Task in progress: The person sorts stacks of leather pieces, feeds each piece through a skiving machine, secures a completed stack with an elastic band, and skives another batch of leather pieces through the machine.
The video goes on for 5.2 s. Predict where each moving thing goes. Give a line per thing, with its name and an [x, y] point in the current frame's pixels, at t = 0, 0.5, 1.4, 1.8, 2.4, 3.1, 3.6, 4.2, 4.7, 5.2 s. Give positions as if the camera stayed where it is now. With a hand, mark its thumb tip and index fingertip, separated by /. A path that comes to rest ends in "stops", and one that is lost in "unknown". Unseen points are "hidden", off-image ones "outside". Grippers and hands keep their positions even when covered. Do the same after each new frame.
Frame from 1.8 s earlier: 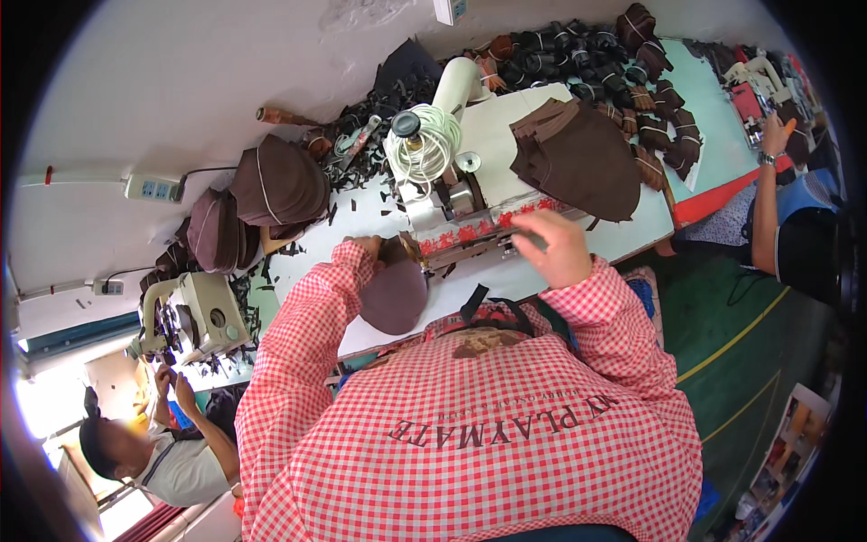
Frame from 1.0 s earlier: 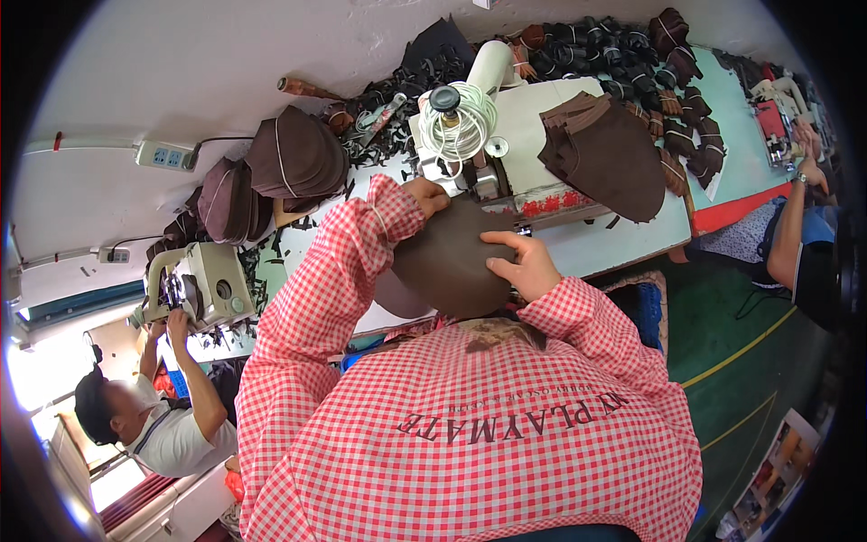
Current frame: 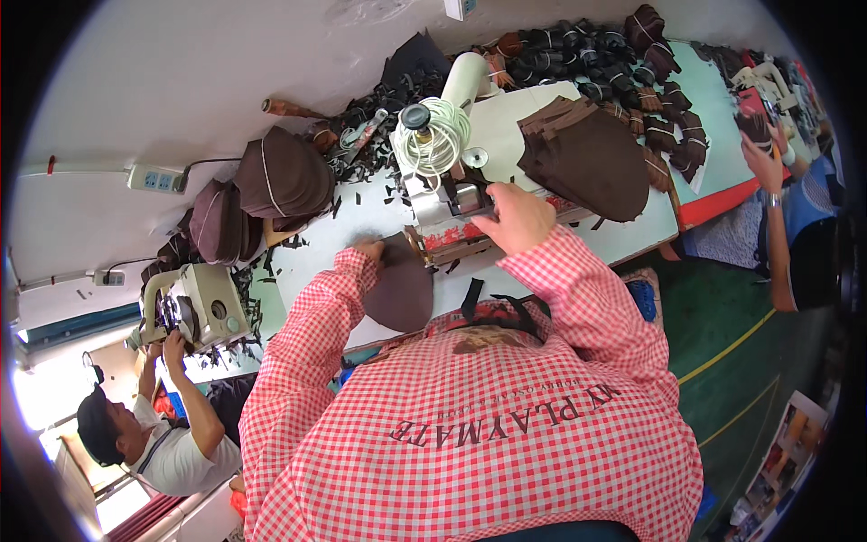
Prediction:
brown leather piece: [400, 286] [426, 277] [527, 216] [598, 169] [598, 169] [598, 169] [598, 169] hidden hidden hidden
brown leather piece: hidden hidden [399, 288] [402, 285] [404, 290] [439, 268] [510, 232] [599, 171] stops
brown leather piece: hidden hidden hidden hidden hidden [388, 300] [388, 300] [404, 291] [437, 270] [424, 274]
left hand: [381, 265]/[380, 248] [434, 253]/[443, 252] [431, 194]/[425, 188] [386, 265]/[387, 250] [386, 268]/[380, 255] [432, 211]/[428, 213] [448, 205]/[444, 206] [393, 274]/[388, 260] [432, 226]/[431, 227] [434, 211]/[431, 211]
right hand: [483, 216]/[493, 203] [497, 293]/[485, 280] [572, 217]/[574, 185] [573, 242]/[566, 220] [575, 350]/[567, 343] [475, 270]/[467, 245] [548, 233]/[558, 192] [561, 220]/[565, 199] [484, 269]/[474, 246] [475, 274]/[465, 243]

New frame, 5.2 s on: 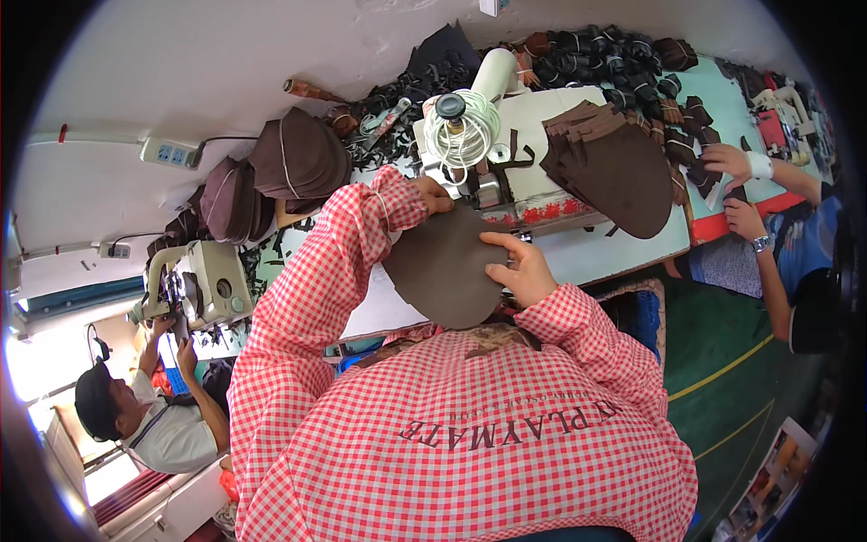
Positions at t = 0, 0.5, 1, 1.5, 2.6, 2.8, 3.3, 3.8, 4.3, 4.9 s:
stack of brown leather pieces: [608, 164] [608, 164] [608, 164] [608, 164] [617, 168] [630, 189] [627, 193] [563, 207] [487, 320] [421, 330]
brown leather piece: [446, 266] [449, 260] [457, 274] [449, 258] [666, 193] hidden hidden hidden hidden hidden
left hand: [452, 204]/[448, 204] [457, 205]/[456, 203] [452, 215]/[443, 225] [452, 197]/[449, 197] [571, 177]/[546, 146] [608, 200]/[603, 135] [588, 169]/[577, 161] [531, 205]/[524, 195] [450, 303]/[504, 266] [433, 310]/[451, 262]
right hand: [490, 270]/[482, 238] [534, 258]/[539, 216] [501, 283]/[491, 262] [484, 270]/[478, 243] [668, 166]/[671, 160] [635, 195]/[636, 185] [650, 194]/[642, 178] [584, 245]/[584, 223] [599, 249]/[555, 248] [459, 319]/[443, 274]

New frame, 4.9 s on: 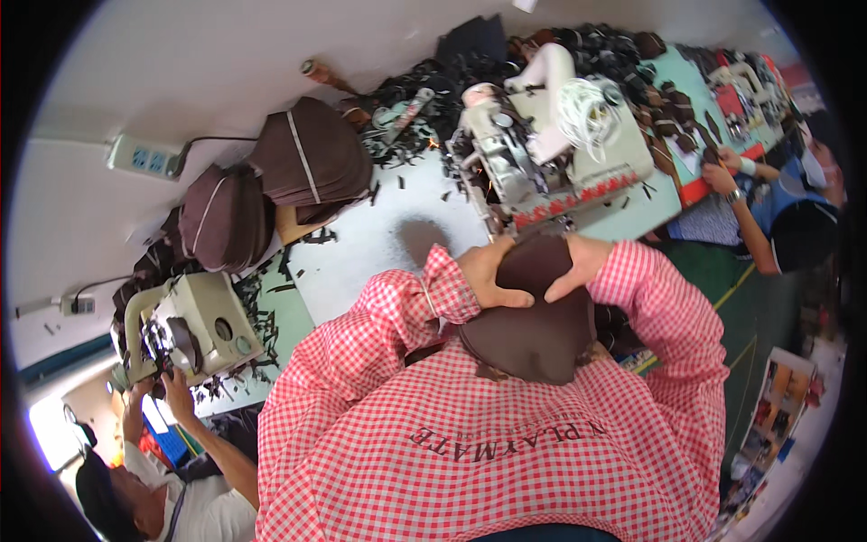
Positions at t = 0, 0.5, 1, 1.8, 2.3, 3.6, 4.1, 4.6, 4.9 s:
stack of brown leather pieces: [530, 318] [533, 309] [541, 305] [540, 305] [529, 311] [506, 328] [431, 408] hidden hidden
white elastic band: hidden hidden hidden hidden hidden [521, 309] [427, 401] hidden hidden
left hand: [522, 298]/[520, 248] [382, 123]/[379, 122] [392, 123]/[379, 121] [396, 118]/[386, 116] [476, 233]/[481, 225] [512, 349]/[498, 335] [441, 420]/[447, 410] [450, 324]/[455, 317] [338, 203]/[332, 214]
right hand: [553, 299]/[519, 260] [565, 314]/[548, 272] [570, 307]/[558, 268] [566, 306]/[556, 270] [561, 302]/[534, 244] [527, 297]/[503, 280] [547, 308]/[533, 299] [565, 292]/[554, 282] [579, 284]/[571, 273]

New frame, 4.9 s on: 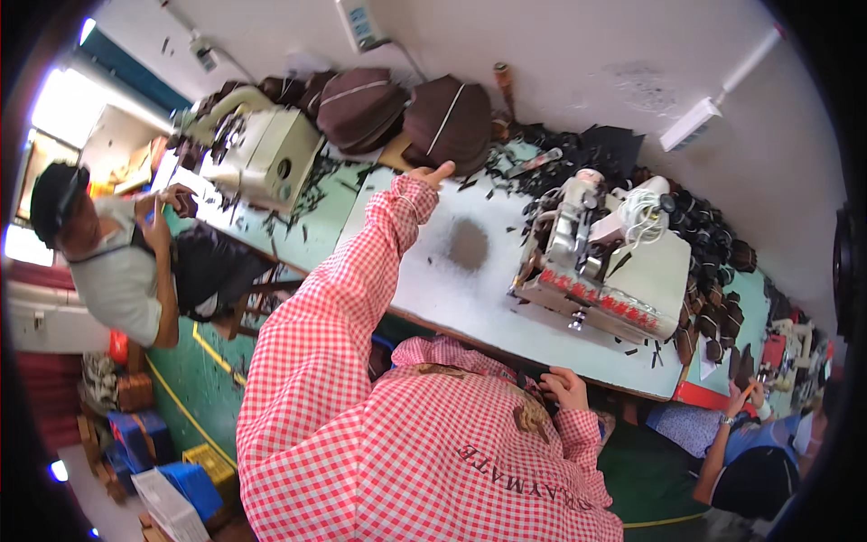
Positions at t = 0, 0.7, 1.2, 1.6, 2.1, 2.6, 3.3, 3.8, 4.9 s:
stack of brown leather pieces: [448, 123] [459, 116] [475, 188] [519, 284] [524, 360] [534, 353] [531, 336] [527, 331] [514, 334]
white elastic band: [444, 119] [466, 98] [478, 184] [528, 289] hidden hidden hidden hidden hidden
left hand: [449, 167]/[436, 174] [459, 120]/[417, 133] [443, 207]/[433, 162] [451, 283]/[459, 259] [508, 171]/[505, 176] [534, 181]/[535, 181] [522, 333]/[525, 323] [524, 344]/[516, 333] [355, 215]/[354, 195]

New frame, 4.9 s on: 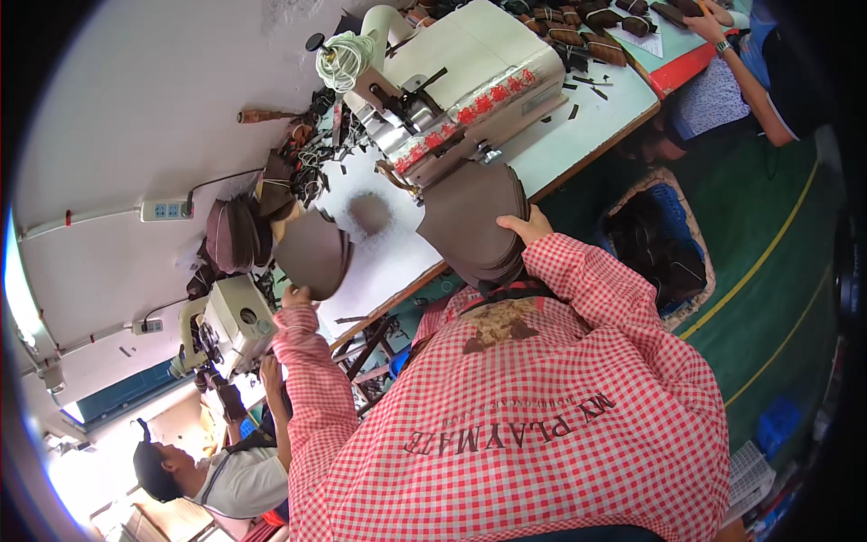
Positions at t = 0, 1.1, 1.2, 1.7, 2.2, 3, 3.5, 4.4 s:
stack of brown leather pieces: [474, 221] [472, 216] [472, 217] [481, 223] [462, 204] [473, 219] [484, 223] [473, 213]
small batch of brown leather pieces: [313, 253] [328, 266] [328, 266] [328, 266] [328, 266] [328, 266] hidden hidden
small batch of brown leather pieces: hidden hidden hidden [344, 193] [376, 226] stops
left hand: [307, 293]/[293, 284] [474, 236]/[468, 221] [474, 236]/[468, 222] [313, 231]/[312, 213] [496, 233]/[478, 213] [469, 216]/[464, 211] [326, 293]/[311, 289] [493, 250]/[475, 223]

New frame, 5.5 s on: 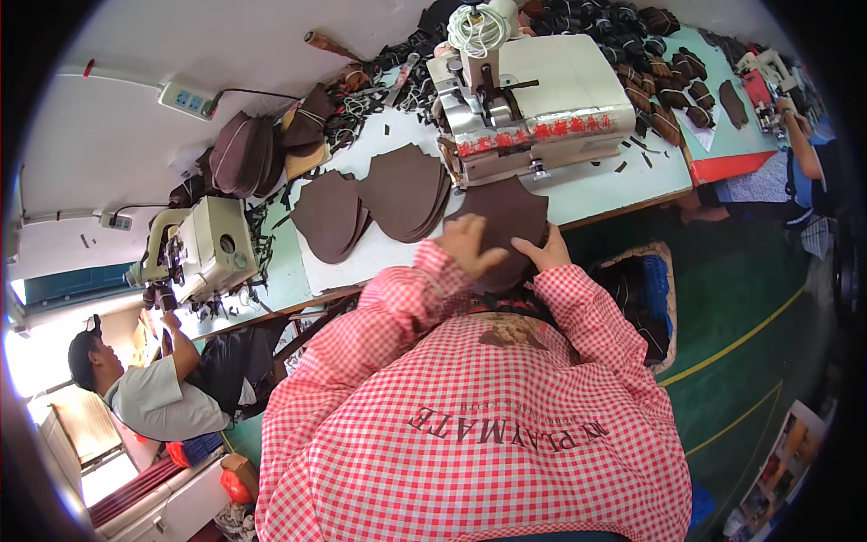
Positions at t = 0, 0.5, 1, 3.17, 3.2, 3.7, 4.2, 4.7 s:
stack of brown leather pieces: [503, 226] [493, 227] [494, 222] [487, 221] [487, 220] [488, 235] stops
small batch of brown leather pieces: hidden hidden hidden [477, 207] [479, 205] [362, 169] [394, 185] [394, 185]
left hand: [494, 247]/[479, 218] [484, 231]/[482, 233] [505, 248]/[492, 227] [493, 253]/[491, 234] [494, 254]/[491, 234] [382, 212]/[377, 201] [480, 230]/[478, 232] [486, 227]/[483, 230]
right hand: [519, 241]/[541, 224] [510, 233]/[523, 221] [512, 235]/[527, 218] [510, 234]/[533, 212] [509, 233]/[532, 213] [515, 235]/[531, 216] [488, 227]/[515, 217] [498, 226]/[513, 217]

